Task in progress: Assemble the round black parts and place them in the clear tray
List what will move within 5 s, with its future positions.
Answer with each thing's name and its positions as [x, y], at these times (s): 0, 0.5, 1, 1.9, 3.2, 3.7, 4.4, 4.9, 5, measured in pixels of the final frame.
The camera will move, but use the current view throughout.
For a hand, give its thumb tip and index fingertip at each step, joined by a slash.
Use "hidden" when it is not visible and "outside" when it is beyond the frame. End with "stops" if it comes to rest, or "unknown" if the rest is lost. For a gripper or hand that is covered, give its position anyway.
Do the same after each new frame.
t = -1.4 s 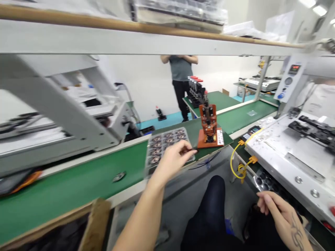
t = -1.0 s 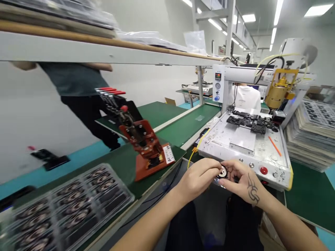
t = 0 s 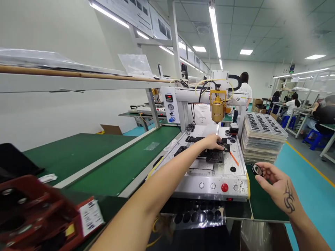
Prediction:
round black part with metal centre: [257, 169] [243, 154] [224, 146] [226, 143] [224, 138] stops
round black part with metal centre: hidden hidden [208, 139] [188, 174] [184, 231] [183, 243] [187, 246] [189, 249] [189, 250]
thin black cover disc: hidden hidden hidden hidden [216, 205] [203, 230] [193, 240] [189, 247] [189, 248]
left hand: [224, 150]/[221, 144] [228, 145]/[225, 143] [210, 145]/[211, 139] [186, 184]/[190, 169] [185, 239]/[189, 219] [175, 241]/[187, 227] [178, 248]/[190, 229] [181, 250]/[192, 231] [182, 249]/[193, 230]
right hand: [255, 175]/[254, 167] [241, 157]/[243, 152] [221, 149]/[223, 146] [228, 144]/[228, 145] [212, 201]/[216, 202] [201, 224]/[208, 228] [193, 237]/[200, 245] [191, 242]/[198, 250] [192, 242]/[198, 250]

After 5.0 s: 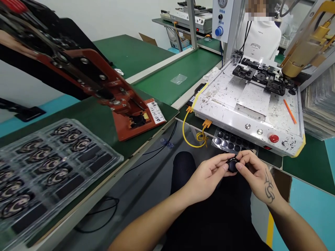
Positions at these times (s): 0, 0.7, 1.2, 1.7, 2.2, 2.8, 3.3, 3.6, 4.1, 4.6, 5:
round black part with metal centre: [232, 165] [233, 163] [233, 156] [230, 157] [231, 158] outside outside outside outside hidden hidden
round black part with metal centre: hidden hidden hidden hidden hidden hidden hidden hidden [42, 177] [208, 143] [253, 138]
thin black cover disc: [232, 165] [233, 162] [233, 156] [230, 157] [231, 157] outside outside outside outside hidden hidden
left hand: [233, 165]/[237, 155] [232, 168]/[236, 157] [231, 162]/[229, 148] [229, 163]/[230, 157] [229, 162]/[228, 163] outside outside [57, 173]/[47, 182] [56, 168]/[45, 173] [195, 142]/[206, 144] [251, 140]/[249, 143]
right hand: [237, 163]/[240, 169] [235, 162]/[242, 169] [235, 158]/[235, 158] [234, 159]/[233, 156] [233, 159]/[233, 159] [229, 163]/[228, 150] [224, 163]/[222, 154] [223, 166]/[221, 155] [232, 166]/[228, 155] [224, 157]/[223, 138] [243, 146]/[244, 131]

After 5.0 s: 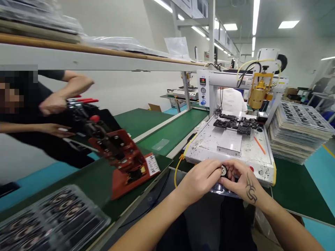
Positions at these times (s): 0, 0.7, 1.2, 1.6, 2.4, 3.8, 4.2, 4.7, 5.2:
round black part with metal centre: [254, 124] [254, 124] [253, 121] [251, 119] [223, 140] [233, 198] [235, 196] [235, 194] [229, 194]
round black part with metal centre: [224, 171] [274, 154] [286, 148] [255, 133] [249, 130] [253, 126] stops
left hand: [220, 172]/[222, 176] [250, 135]/[248, 128] [253, 134]/[248, 132] [254, 125]/[252, 120] [224, 146]/[225, 138] [233, 207]/[238, 199] [234, 203]/[238, 195] [239, 202]/[237, 189] [227, 189]/[231, 186]
right hand: [220, 179]/[220, 167] [271, 158]/[273, 152] [284, 151]/[286, 146] [253, 136]/[255, 132] [247, 133]/[248, 134] [241, 194]/[238, 189] [247, 206]/[243, 206] [249, 191]/[250, 192] [243, 191]/[245, 201]

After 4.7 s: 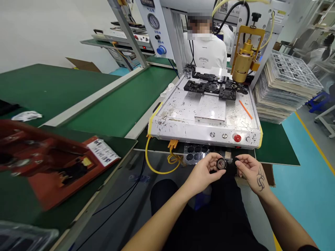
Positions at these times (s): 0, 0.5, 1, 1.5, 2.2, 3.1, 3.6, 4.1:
round black part with metal centre: [221, 165] [215, 168] [214, 172] [216, 173] [217, 173] [211, 168] [209, 171] [210, 172]
thin black cover disc: [234, 162] [228, 167] [222, 169] [216, 172] [217, 172] [211, 168] [209, 170] [210, 171]
left hand: [225, 171]/[222, 159] [212, 166]/[216, 159] [211, 171]/[217, 161] [213, 173]/[218, 162] [217, 177]/[220, 165] [212, 174]/[212, 169] [209, 176]/[209, 169] [209, 177]/[209, 176]
right hand: [236, 160]/[236, 159] [230, 163]/[232, 169] [225, 165]/[229, 173] [220, 169]/[223, 175] [221, 171]/[224, 178] [214, 168]/[216, 165] [212, 172]/[212, 169] [212, 173]/[213, 172]

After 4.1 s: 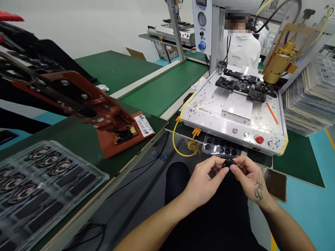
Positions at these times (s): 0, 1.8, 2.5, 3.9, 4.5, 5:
round black part with metal centre: [269, 90] [269, 90] [269, 90] [272, 83] [247, 93] [232, 105]
round black part with metal centre: hidden outside [223, 148] [277, 102] [263, 97] [264, 95]
left hand: [227, 168]/[227, 168] outside [217, 153]/[225, 153] [274, 91]/[271, 85] [250, 101]/[249, 91] [233, 113]/[235, 102]

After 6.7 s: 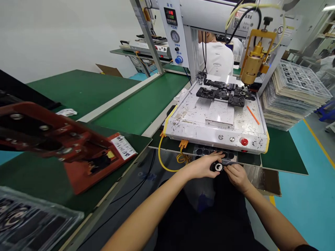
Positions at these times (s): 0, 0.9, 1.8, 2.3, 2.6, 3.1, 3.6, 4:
round black part with metal centre: [218, 167] [220, 169] [221, 174] [221, 175] [222, 175] [222, 172] [218, 168] [217, 170]
thin black cover disc: [226, 164] [232, 164] [227, 172] [222, 174] [221, 174] [222, 172] [218, 168] [217, 169]
left hand: [217, 174]/[222, 167] [225, 173]/[221, 163] [218, 172]/[222, 164] [219, 174]/[224, 164] [220, 175]/[225, 165] [222, 178]/[224, 167] [219, 173]/[216, 166] [217, 174]/[216, 171]
right hand: [226, 171]/[222, 172] [234, 161]/[235, 163] [230, 170]/[233, 177] [226, 172]/[229, 178] [227, 171]/[230, 178] [225, 174]/[228, 174] [221, 168]/[223, 168] [219, 170]/[219, 170]

